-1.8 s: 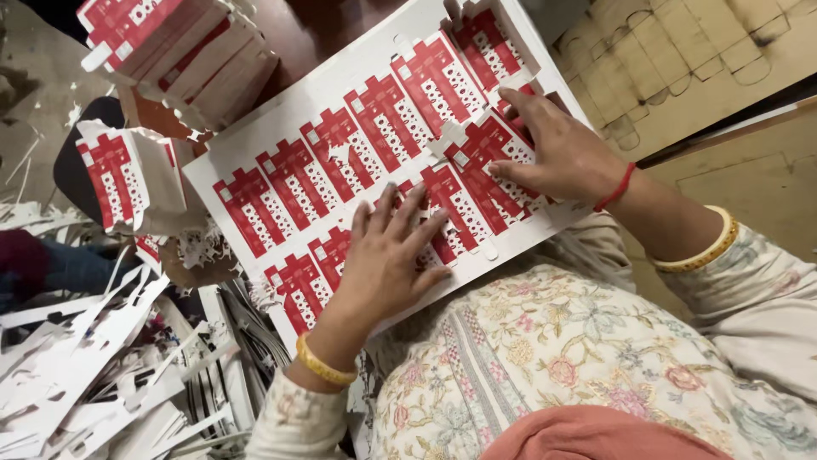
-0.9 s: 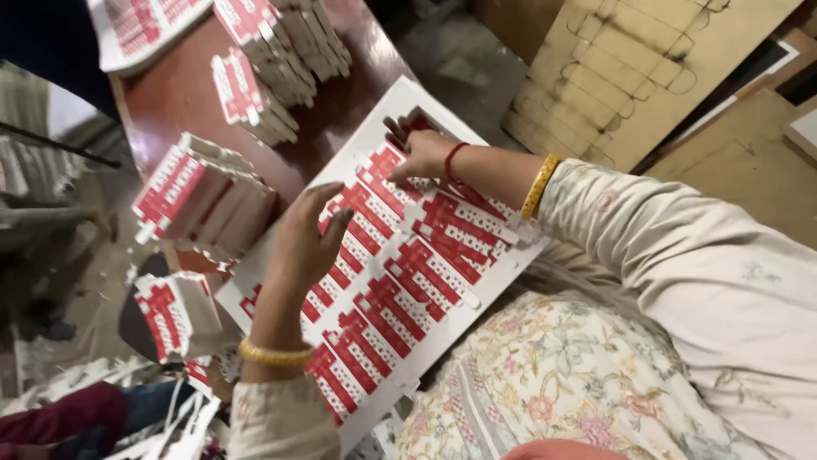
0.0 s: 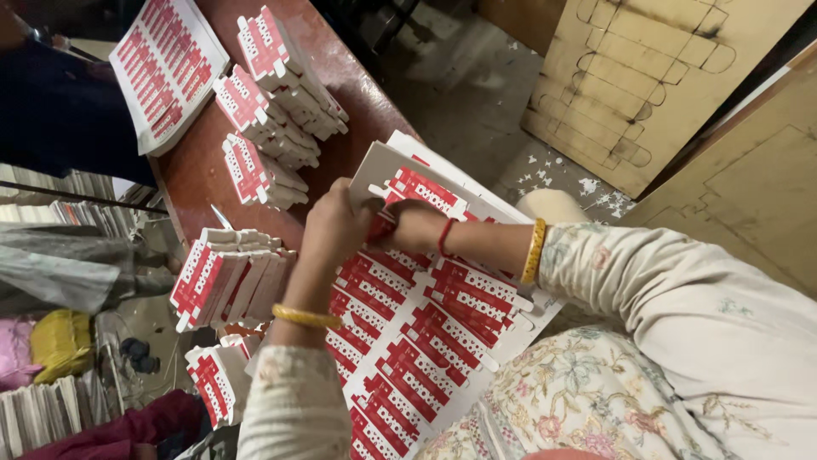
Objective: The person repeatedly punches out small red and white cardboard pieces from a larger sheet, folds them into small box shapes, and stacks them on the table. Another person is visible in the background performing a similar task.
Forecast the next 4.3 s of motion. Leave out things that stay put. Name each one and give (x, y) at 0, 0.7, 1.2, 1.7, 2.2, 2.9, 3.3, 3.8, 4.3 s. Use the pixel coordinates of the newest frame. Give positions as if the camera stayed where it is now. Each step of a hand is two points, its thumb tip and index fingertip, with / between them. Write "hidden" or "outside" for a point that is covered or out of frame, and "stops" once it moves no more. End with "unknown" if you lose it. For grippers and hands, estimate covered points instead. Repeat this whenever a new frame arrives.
stack of die-cut printed cardboard sheets: (411, 296) (411, 302) (418, 310) (413, 287) (393, 310) stops
bundle of red and white carton blanks: (387, 230) (379, 245) (393, 249) (404, 310) (404, 270) (391, 219) (443, 286) stops
left hand: (373, 203)/(356, 192) (379, 207)/(357, 218) (395, 200)/(370, 200) (377, 193)/(354, 193) (412, 287)/(368, 224) (478, 337)/(462, 304) (397, 310)/(391, 290) (399, 308)/(385, 290) (408, 293)/(397, 277)
right hand: (369, 253)/(377, 241) (371, 269)/(383, 239) (390, 268)/(386, 242) (411, 309)/(395, 300) (417, 278)/(399, 249) (411, 216)/(401, 190) (449, 274)/(441, 246) (453, 261)/(456, 247) (452, 266)/(452, 254)

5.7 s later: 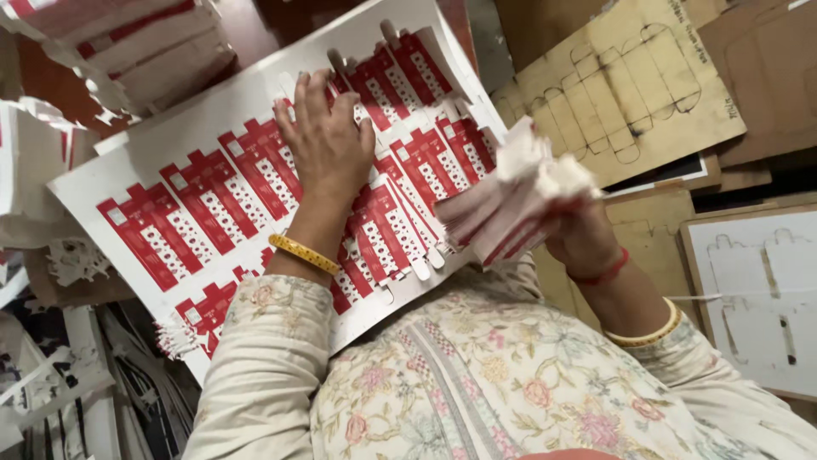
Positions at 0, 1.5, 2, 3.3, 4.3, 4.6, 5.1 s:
bundle of red and white carton blanks: (517, 198) (578, 152) (349, 171) (257, 266) (268, 239) (270, 242) (257, 244)
left hand: (367, 120)/(352, 102) (428, 230)/(400, 156) (310, 292)/(296, 263) (223, 403)/(114, 367) (270, 278)/(201, 223) (266, 277)/(211, 221) (270, 271)/(150, 222)
right hand: (562, 185)/(541, 173) (643, 134)/(602, 104) (379, 116)/(331, 104) (245, 275)/(226, 205) (305, 265)/(241, 167) (306, 276)/(277, 187) (238, 231)/(239, 205)

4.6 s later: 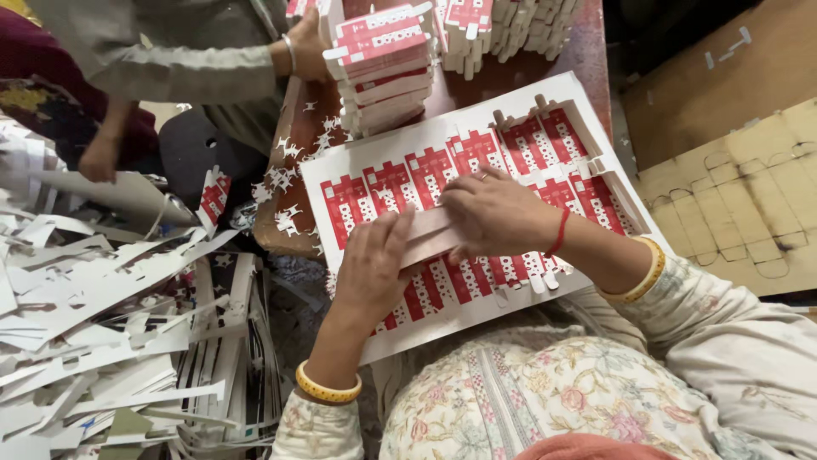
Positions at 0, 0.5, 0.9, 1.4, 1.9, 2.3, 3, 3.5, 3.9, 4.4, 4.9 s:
bundle of red and white carton blanks: (431, 234) (420, 234) (423, 232) (409, 226) (472, 233) (485, 275) (490, 288) (448, 284) (442, 309) (430, 181) (432, 214)
left hand: (415, 264)/(406, 203) (420, 260)/(365, 197) (429, 271)/(354, 202) (398, 267)/(335, 196) (408, 286)/(385, 232) (439, 298)/(409, 260) (435, 289)/(383, 284) (355, 237)/(384, 239) (360, 283)/(347, 302) (377, 313)/(310, 253) (416, 259)/(398, 204)
right hand: (450, 267)/(445, 197) (413, 220)/(413, 205) (429, 211)/(425, 204) (421, 256)/(418, 197) (492, 200)/(450, 210) (500, 223)/(457, 258) (510, 238)/(470, 270) (462, 263)/(425, 250) (453, 287)/(419, 295) (475, 148)/(404, 165) (446, 253)/(464, 147)

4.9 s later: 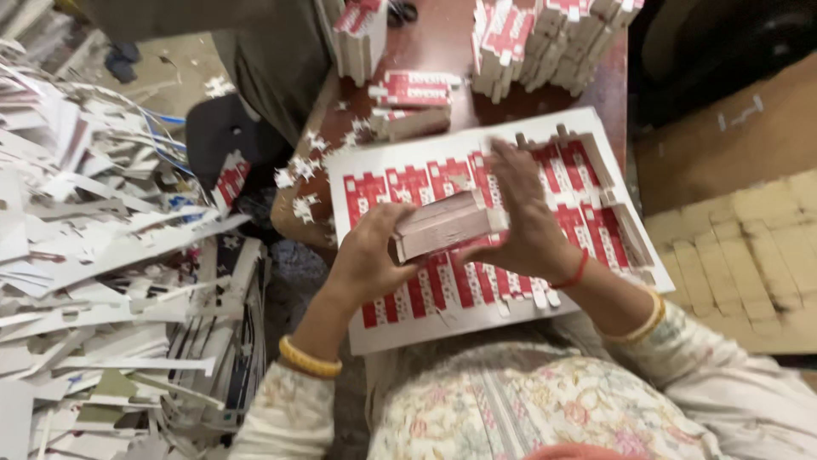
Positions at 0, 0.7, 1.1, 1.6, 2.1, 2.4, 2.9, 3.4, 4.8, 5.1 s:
bundle of red and white carton blanks: (444, 225) (444, 237) (441, 240) (459, 216) (476, 223) (483, 218) (486, 220) (475, 236) (425, 253) (471, 222)
left hand: (423, 266)/(413, 211) (419, 275)/(399, 204) (446, 288)/(395, 206) (429, 265)/(402, 240) (454, 271)/(429, 230) (465, 265)/(444, 228) (457, 257)/(441, 242) (434, 257)/(436, 265) (318, 294)/(314, 278) (288, 276)/(252, 235)
right hand: (455, 263)/(487, 163) (477, 276)/(461, 171) (455, 275)/(458, 207) (463, 257)/(476, 193) (476, 263)/(501, 197) (478, 253)/(516, 190) (489, 241)/(524, 188) (484, 249)/(508, 205) (440, 298)/(443, 228) (466, 262)/(497, 201)

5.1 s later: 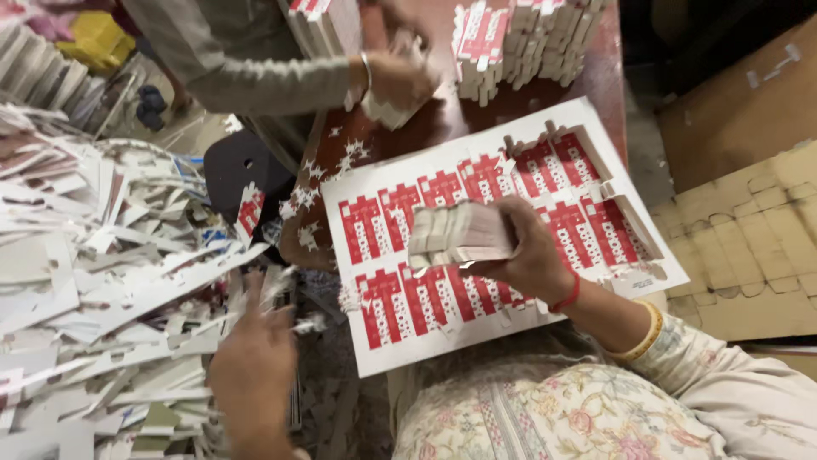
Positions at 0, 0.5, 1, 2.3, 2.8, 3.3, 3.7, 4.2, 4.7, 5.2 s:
bundle of red and white carton blanks: (462, 235) (462, 249) (460, 272) (467, 285) (468, 287) (463, 272) (438, 269) (464, 259) (444, 282) (442, 254)
left hand: (290, 308)/(254, 272) (439, 305)/(415, 262) (446, 293)/(429, 288) (443, 309)/(441, 309) (433, 300)/(445, 294) (421, 283)/(435, 276) (352, 301)/(360, 290) (263, 320)/(186, 296) (386, 289)/(385, 289) (437, 309)/(380, 236)
right hand: (463, 275)/(486, 212) (470, 267)/(494, 213) (482, 277)/(497, 228) (485, 295)/(491, 242) (492, 300)/(494, 243) (483, 297)/(494, 232) (452, 310)/(459, 242) (471, 303)/(482, 239) (467, 326)/(468, 258) (467, 285)/(451, 210)

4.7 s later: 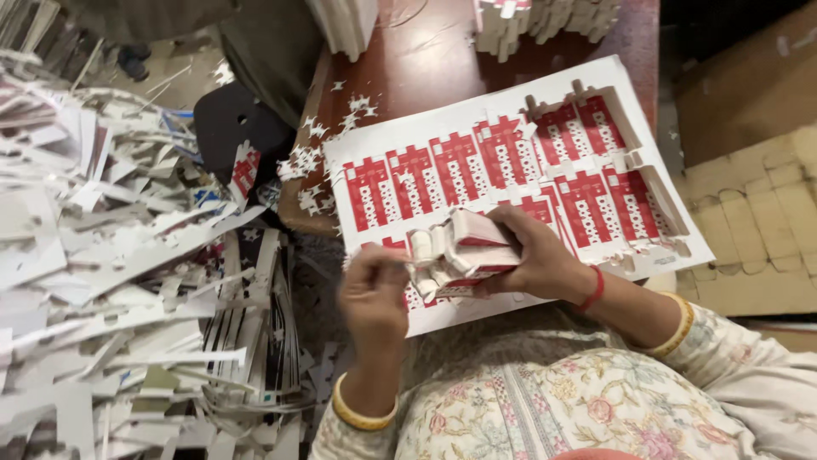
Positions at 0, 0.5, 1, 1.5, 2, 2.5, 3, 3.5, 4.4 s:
stack of die-cut printed cardboard sheets: (511, 201) (511, 201) (511, 201) (511, 201) (511, 201) (511, 201) (476, 208) (475, 206) (494, 209)
bundle of red and white carton blanks: (462, 252) (459, 222) (480, 221) (496, 162) (486, 36) (474, 38) (474, 38) (474, 38) hidden
bundle of red and white carton blanks: hidden hidden hidden hidden hidden hidden (521, 152) (517, 159) (495, 140)
left hand: (395, 257)/(395, 256) (444, 278)/(386, 200) (455, 257)/(414, 192) (417, 191)/(420, 194) (439, 45)/(418, 71) (369, 124)/(342, 116) (364, 234)/(317, 216) (352, 222)/(316, 201) (541, 115)/(512, 111)
right hand: (477, 297)/(481, 226) (476, 254)/(463, 175) (498, 260)/(492, 162) (681, 117)/(650, 83) (725, 212)/(707, 194) (549, 150)/(543, 137) (488, 134)/(511, 147) (467, 141)/(482, 152) (477, 160)/(496, 145)

